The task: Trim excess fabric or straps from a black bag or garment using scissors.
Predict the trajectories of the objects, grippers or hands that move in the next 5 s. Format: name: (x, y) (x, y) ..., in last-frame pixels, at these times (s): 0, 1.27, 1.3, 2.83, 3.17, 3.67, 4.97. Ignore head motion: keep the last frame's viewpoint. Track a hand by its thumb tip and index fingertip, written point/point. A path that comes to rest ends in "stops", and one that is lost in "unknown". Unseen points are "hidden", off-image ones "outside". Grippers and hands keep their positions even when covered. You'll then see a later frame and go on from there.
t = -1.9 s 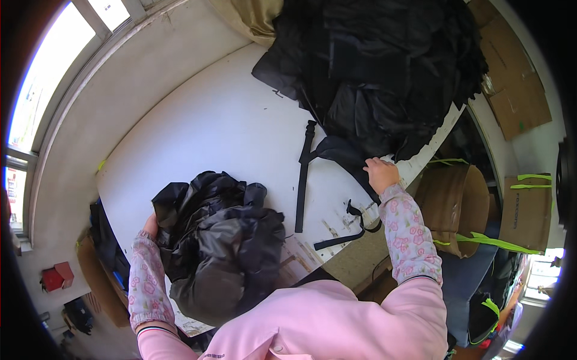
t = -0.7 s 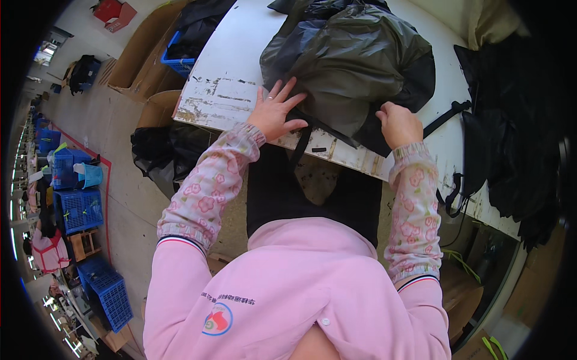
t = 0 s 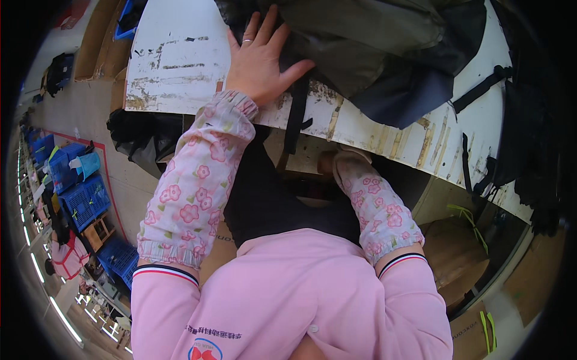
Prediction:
black-handled scissors with neon tie: hidden hidden hidden (357, 188) (438, 178) (457, 111) (433, 74)
left hand: (310, 65)/(291, 21) (319, 64)/(301, 19) (321, 63)/(303, 18) (297, 65)/(291, 37) (164, 126)/(157, 122) outside (210, 285)/(215, 278)
right hand: (317, 171)/(316, 168) (316, 219)/(320, 213) (316, 218)/(321, 212) (372, 181)/(367, 172) (436, 181)/(444, 166) (466, 130)/(474, 120) (403, 100)/(433, 67)

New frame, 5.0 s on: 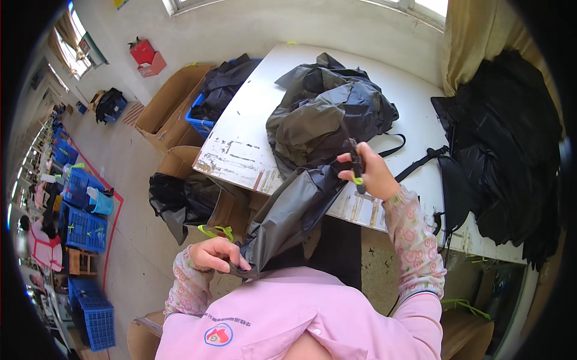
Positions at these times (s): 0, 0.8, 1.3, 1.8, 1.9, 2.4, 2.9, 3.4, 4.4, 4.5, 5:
black-handled scissors with neon tie: (355, 162) (502, 267) (382, 210) (351, 184) (367, 183) (380, 207) (384, 218) (390, 229) (389, 232) (386, 230) (402, 204)
olive and black fabric bag panel: (290, 211) (336, 207) (310, 212) (306, 215) (311, 211) (319, 218) (321, 231) (322, 233) (320, 236) (319, 236) (322, 225)
left hand: (226, 271)/(230, 270) (211, 188)/(207, 185) (248, 203)/(248, 193) (270, 207)/(268, 202) (268, 201)/(265, 196) (356, 226)/(357, 214) (349, 227)/(358, 222) (348, 234)/(359, 229) (349, 237)/(358, 232) (348, 237)/(358, 232) (311, 222)/(311, 209)
right hand: (343, 176)/(356, 160) (468, 275)/(485, 260) (373, 221)/(384, 210) (359, 193)/(360, 180) (367, 195)/(373, 181) (370, 223)/(386, 210) (394, 238)/(407, 214) (398, 251)/(411, 225) (398, 252)/(409, 230) (397, 251)/(407, 229) (389, 220)/(399, 210)

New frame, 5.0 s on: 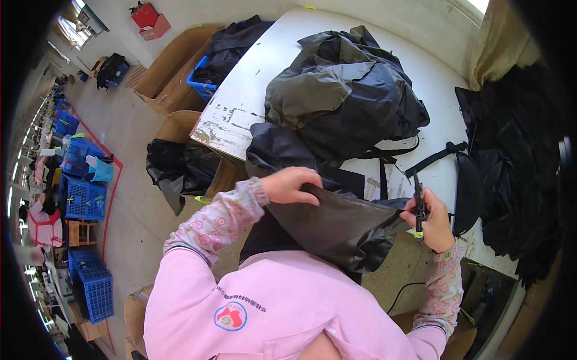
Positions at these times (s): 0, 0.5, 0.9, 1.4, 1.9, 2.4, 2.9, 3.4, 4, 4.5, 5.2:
black-handled scissors with neon tie: (418, 202) (417, 189) (357, 185) (355, 189) (357, 191) (403, 217) (337, 228) (342, 211) (365, 204) (374, 215) (371, 218)
olive and black fabric bag panel: (329, 211) (333, 208) (331, 210) (328, 213) (328, 216) (327, 159) (296, 163) (305, 171) (302, 175) stops
left hand: (317, 206)/(318, 191) (292, 187)/(297, 182) (306, 191)/(312, 186) (309, 192)/(315, 187) (309, 195)/(314, 190) (281, 94)/(279, 77) (288, 217)/(291, 209) (302, 204)/(306, 195) (321, 211)/(329, 205) (326, 216)/(331, 208) (328, 221)/(330, 216)
right hand: (403, 216)/(415, 207) (411, 205)/(421, 194) (365, 210)/(380, 181) (363, 215)/(379, 187) (364, 214)/(382, 193) (387, 231)/(400, 221) (332, 238)/(342, 226) (330, 217)/(343, 208) (357, 218)/(374, 204) (380, 230)/(394, 212) (380, 232)/(392, 219)

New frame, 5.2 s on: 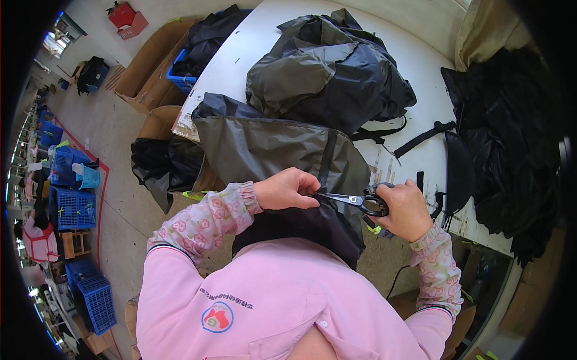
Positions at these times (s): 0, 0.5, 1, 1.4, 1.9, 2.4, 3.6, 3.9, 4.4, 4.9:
black-handled scissors with neon tie: (362, 202) (362, 203) (359, 190) (416, 149) (425, 156) (428, 166) (393, 107) (388, 95) (413, 216) (369, 192)
olive and black fabric bag panel: (287, 165) (288, 165) (284, 167) (279, 171) (309, 177) (332, 184) (146, 155) (157, 144) stops
olive and black fabric bag panel: hidden hidden hidden hidden hidden hidden hidden (317, 112) (327, 176) (313, 194)
left hand: (318, 207)/(320, 201) (318, 210)/(320, 205) (304, 192)/(301, 176) (257, 203)/(257, 189) (257, 165)/(258, 177) (282, 197)/(272, 182) (110, 146)/(104, 149) (237, 119)/(228, 98) (289, 193)/(296, 188) (285, 165)/(289, 149)
right hand: (373, 215)/(384, 201) (372, 218)/(384, 203) (345, 202)/(359, 191) (390, 166)/(399, 163) (407, 169)/(417, 169) (412, 177)/(421, 178) (376, 114)/(387, 113) (373, 104)/(387, 104) (395, 234)/(406, 226) (355, 210)/(367, 201)

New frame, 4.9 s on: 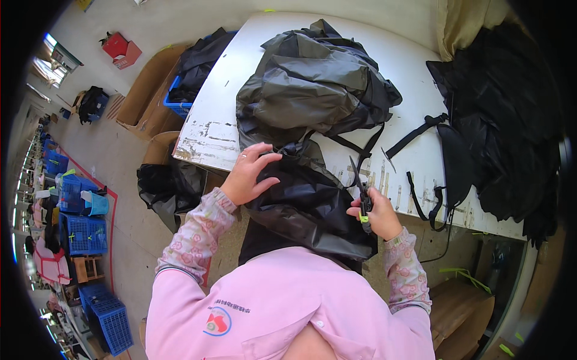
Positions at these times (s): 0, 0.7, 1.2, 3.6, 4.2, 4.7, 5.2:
black-handled scissors with neon tie: (362, 194) (431, 121) (305, 192) (394, 194) (398, 216) (404, 207) (404, 196)
olive and black fabric bag panel: (307, 202) (314, 170) (282, 191) (308, 203) (309, 203) (305, 201) (316, 206)
left hand: (276, 178)/(278, 162) (244, 118)/(236, 112) (244, 214)/(235, 203) (366, 214)/(366, 207) (365, 218)/(364, 212) (365, 216)/(364, 211) (281, 180)/(280, 170)
right hand: (351, 214)/(362, 203) (412, 129)/(423, 125) (322, 196)/(321, 183) (379, 212)/(393, 206) (405, 233)/(421, 217) (397, 230)/(413, 216) (391, 210)/(402, 204)

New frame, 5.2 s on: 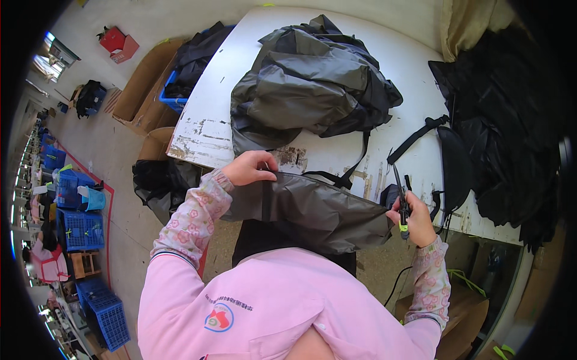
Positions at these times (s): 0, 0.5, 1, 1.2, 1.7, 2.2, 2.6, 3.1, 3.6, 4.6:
black-handled scissors with neon tie: (402, 202) (403, 197) (392, 191) (357, 183) (306, 188) (308, 192) (310, 194) (313, 195) (351, 188) (314, 189)
olive and black fabric bag panel: (311, 209) (307, 213) (304, 216) (298, 215) (292, 217) (293, 219) (294, 219) (296, 221) (302, 216) (299, 222)
left hand: (276, 181)/(276, 170) (264, 186)/(260, 179) (264, 205)/(263, 191) (267, 204)/(266, 191) (273, 205)/(274, 193) (273, 208)/(275, 196) (273, 208)/(276, 197) (275, 209)/(279, 198) (270, 204)/(274, 194) (277, 206)/(282, 196)
right hand: (388, 216)/(399, 210) (392, 212)/(402, 206) (386, 207)/(397, 200) (358, 203)/(376, 186) (316, 208)/(326, 180) (316, 213)/(330, 187) (319, 214)/(335, 193) (319, 216)/(335, 195) (344, 210)/(359, 197) (320, 206)/(332, 189)

